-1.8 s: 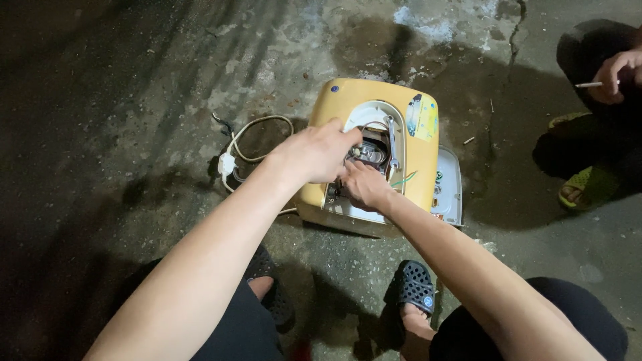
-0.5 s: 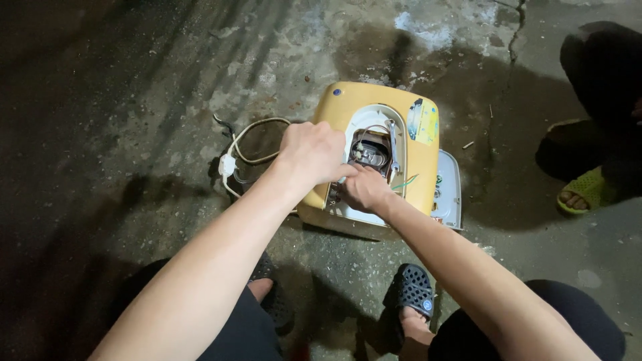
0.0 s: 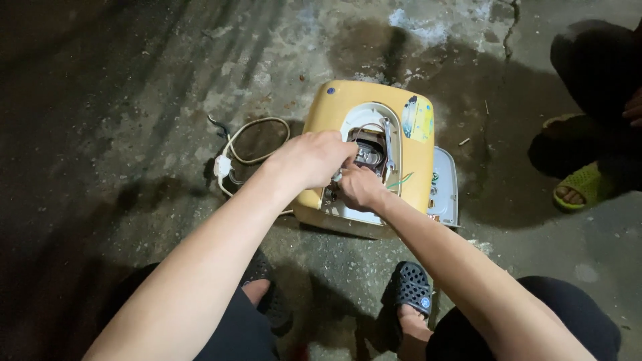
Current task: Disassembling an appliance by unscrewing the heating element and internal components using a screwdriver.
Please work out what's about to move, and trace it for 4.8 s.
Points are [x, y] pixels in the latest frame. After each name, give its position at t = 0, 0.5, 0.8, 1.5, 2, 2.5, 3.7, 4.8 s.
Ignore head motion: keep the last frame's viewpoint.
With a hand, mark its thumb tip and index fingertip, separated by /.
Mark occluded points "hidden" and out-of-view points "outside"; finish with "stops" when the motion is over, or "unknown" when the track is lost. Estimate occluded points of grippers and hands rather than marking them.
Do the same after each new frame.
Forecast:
gray and blue screwdriver: [338, 174] [338, 174] [338, 174] [338, 173] [337, 171] [332, 166] [335, 163] [349, 154]
left hand: [332, 169]/[343, 160] [343, 177]/[350, 155] [354, 167]/[335, 151] [365, 138]/[330, 143] [352, 155]/[338, 151] [339, 156]/[330, 149] [334, 157]/[336, 149] [347, 158]/[351, 144]
right hand: [342, 189]/[348, 188] [341, 184]/[345, 184] [348, 174]/[350, 173] [340, 183]/[347, 185] [344, 185]/[349, 184] [338, 184]/[343, 180] [335, 191]/[343, 185] [341, 189]/[344, 185]

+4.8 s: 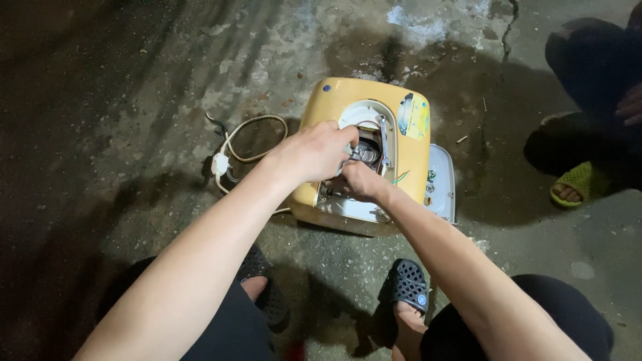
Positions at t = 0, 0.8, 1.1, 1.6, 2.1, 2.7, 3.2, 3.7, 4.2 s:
gray and blue screwdriver: [348, 152] [332, 120] [329, 117] [314, 91] [304, 76] [286, 74] [291, 85] [293, 80] [301, 102]
left hand: [345, 156]/[350, 142] [335, 119]/[341, 89] [328, 112]/[331, 85] [310, 77]/[293, 42] [325, 77]/[314, 83] [305, 58]/[295, 72] [308, 73]/[302, 85] [312, 67]/[303, 80] [316, 100]/[308, 103]
right hand: [340, 187]/[344, 183] [325, 155]/[334, 165] [328, 153]/[332, 161] [341, 147]/[335, 139] [330, 151]/[332, 139] [453, 147]/[455, 152] [451, 201]/[457, 208] [437, 140]/[437, 139] [335, 202]/[337, 197]

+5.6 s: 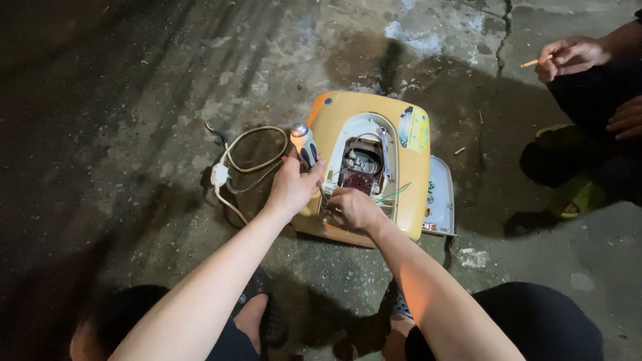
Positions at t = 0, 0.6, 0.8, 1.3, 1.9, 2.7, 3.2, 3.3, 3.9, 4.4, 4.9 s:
gray and blue screwdriver: [308, 154] [323, 168] [328, 175] [345, 187] [331, 183] [329, 181] [332, 193] [330, 198] [330, 186] hidden hidden
left hand: [324, 162]/[312, 158] [342, 176]/[328, 175] [349, 182]/[334, 175] [350, 198]/[341, 178] [345, 194]/[336, 186] [344, 190]/[336, 180] [336, 188]/[336, 174] [338, 186]/[328, 174] [332, 204]/[340, 187] [335, 202]/[338, 182] [340, 179]/[352, 160]

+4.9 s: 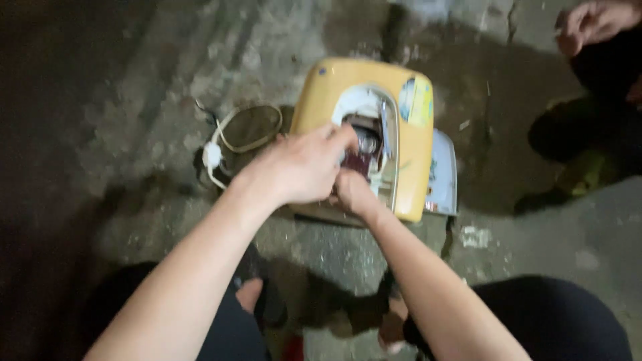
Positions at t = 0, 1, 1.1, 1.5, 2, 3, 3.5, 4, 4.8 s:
gray and blue screwdriver: hidden [329, 176] [330, 178] [330, 152] [331, 156] [350, 135] [326, 158] [333, 169] [334, 176]
left hand: [337, 169]/[349, 148] [333, 187]/[329, 166] [331, 189]/[331, 171] [336, 169]/[334, 139] [335, 171]/[335, 143] [333, 191]/[322, 196] [337, 172]/[345, 130] [332, 180]/[346, 163] [332, 184]/[344, 172]
right hand: [328, 197]/[339, 191] [329, 208]/[338, 200] [332, 205]/[339, 199] [335, 187]/[330, 189] [336, 187]/[331, 185] [334, 162]/[330, 157] [325, 195]/[327, 196] [332, 199]/[332, 198] [336, 204]/[338, 198]

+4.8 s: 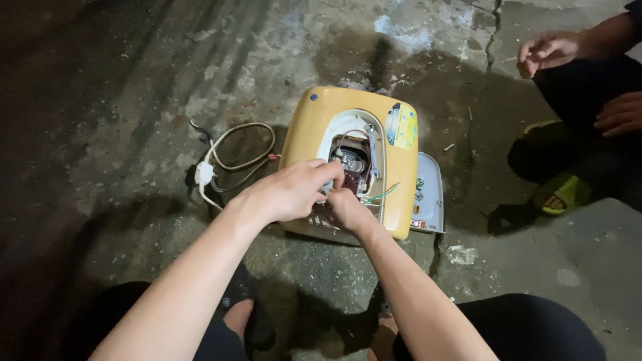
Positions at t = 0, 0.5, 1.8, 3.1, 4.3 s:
gray and blue screwdriver: [326, 188] [325, 202] hidden [320, 198] [320, 196]
left hand: [323, 197]/[335, 185] [315, 203]/[335, 200] [334, 193]/[342, 173] [331, 174]/[310, 170] [336, 174]/[309, 172]
right hand: [328, 214]/[329, 209] [330, 199]/[329, 202] [339, 200]/[340, 193] [325, 209]/[327, 206] [318, 215]/[324, 205]

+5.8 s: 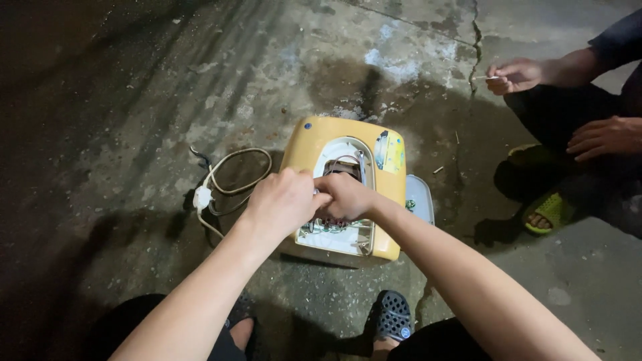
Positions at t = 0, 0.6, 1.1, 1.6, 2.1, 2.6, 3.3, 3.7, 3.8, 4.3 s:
gray and blue screwdriver: [317, 192] [326, 185] [322, 192] [318, 198] [316, 209] [322, 201] [318, 202] [318, 207] [318, 208] [318, 197]
left hand: [323, 198]/[303, 190] [319, 197]/[313, 185] [323, 209]/[325, 198] [330, 204]/[313, 194] [316, 212]/[322, 197] [333, 207]/[310, 197] [316, 208]/[317, 195] [332, 207]/[317, 189] [322, 217]/[328, 193] [331, 202]/[302, 195]
right hand: [315, 204]/[319, 202] [305, 209]/[317, 188] [318, 217]/[312, 198] [323, 233]/[326, 222] [324, 224]/[325, 225] [327, 223]/[331, 225] [323, 221]/[327, 225] stops

